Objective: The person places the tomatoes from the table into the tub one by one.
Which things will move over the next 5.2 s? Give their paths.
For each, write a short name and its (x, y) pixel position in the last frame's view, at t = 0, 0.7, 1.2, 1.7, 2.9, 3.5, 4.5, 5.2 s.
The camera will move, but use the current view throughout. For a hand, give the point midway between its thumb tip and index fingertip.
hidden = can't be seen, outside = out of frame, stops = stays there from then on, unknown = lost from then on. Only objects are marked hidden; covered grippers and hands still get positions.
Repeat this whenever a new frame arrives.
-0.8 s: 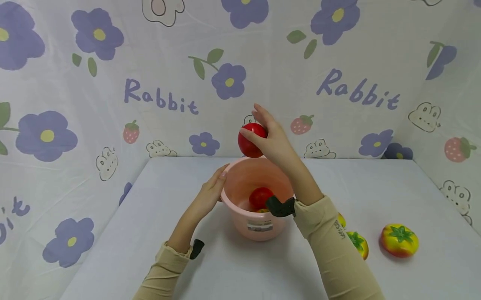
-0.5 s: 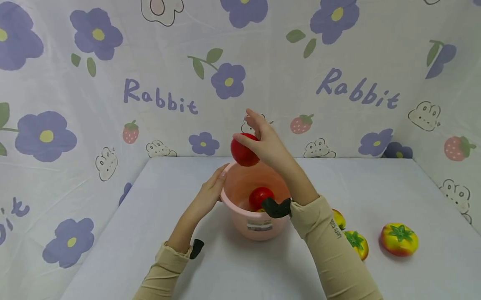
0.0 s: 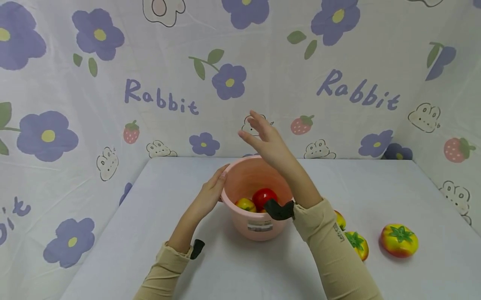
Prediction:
red and yellow tomato: (340, 220) (340, 220) (340, 220) (340, 220) (340, 220) (340, 220) (340, 220) (319, 225)
right hand: (249, 125) (259, 127) unknown

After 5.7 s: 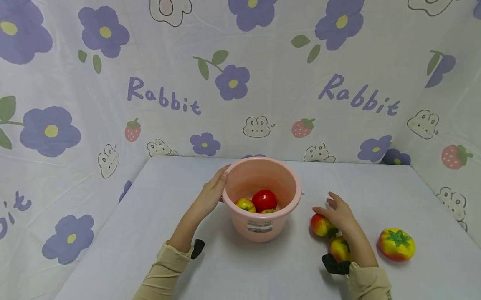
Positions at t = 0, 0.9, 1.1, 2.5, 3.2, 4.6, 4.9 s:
red and yellow tomato: (324, 224) (328, 211) (328, 204) (309, 159) (284, 153) (273, 197) (273, 197)
right hand: (318, 196) (326, 181) (327, 174) (311, 131) (284, 126) (259, 130) (264, 132)

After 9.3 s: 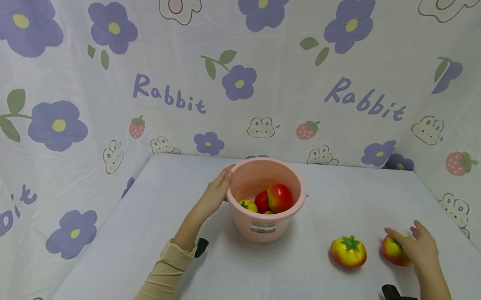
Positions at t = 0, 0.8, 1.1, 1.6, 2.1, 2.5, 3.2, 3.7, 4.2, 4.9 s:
red and yellow tomato: (396, 250) (394, 237) (393, 230) (384, 214) (365, 192) (349, 178) (316, 158) (292, 155) (274, 154) (253, 193)
right hand: (393, 217) (391, 205) (390, 198) (380, 185) (362, 165) (345, 150) (313, 132) (289, 130) (271, 129) (258, 128)

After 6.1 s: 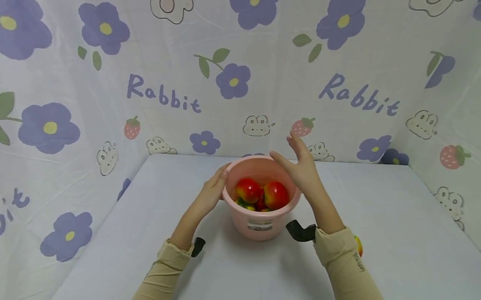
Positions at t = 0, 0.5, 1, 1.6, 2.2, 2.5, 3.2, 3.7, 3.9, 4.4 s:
red and yellow tomato: (358, 247) (358, 247) (358, 247) (358, 247) (358, 247) (358, 247) (340, 245) (342, 233) (342, 227) (340, 213)
right hand: (282, 143) (298, 151) (312, 164) (331, 181) (338, 201) (334, 206) (335, 206) (338, 196) (338, 191) (338, 177)

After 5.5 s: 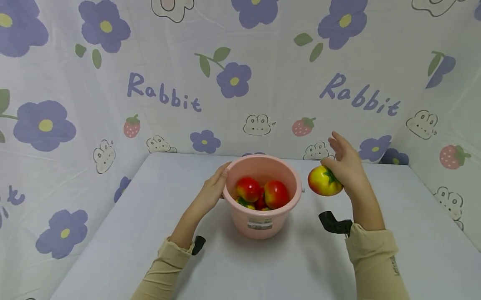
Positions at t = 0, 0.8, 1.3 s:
red and yellow tomato: (325, 181) (295, 170) (279, 173)
right hand: (323, 145) (294, 137) (278, 138)

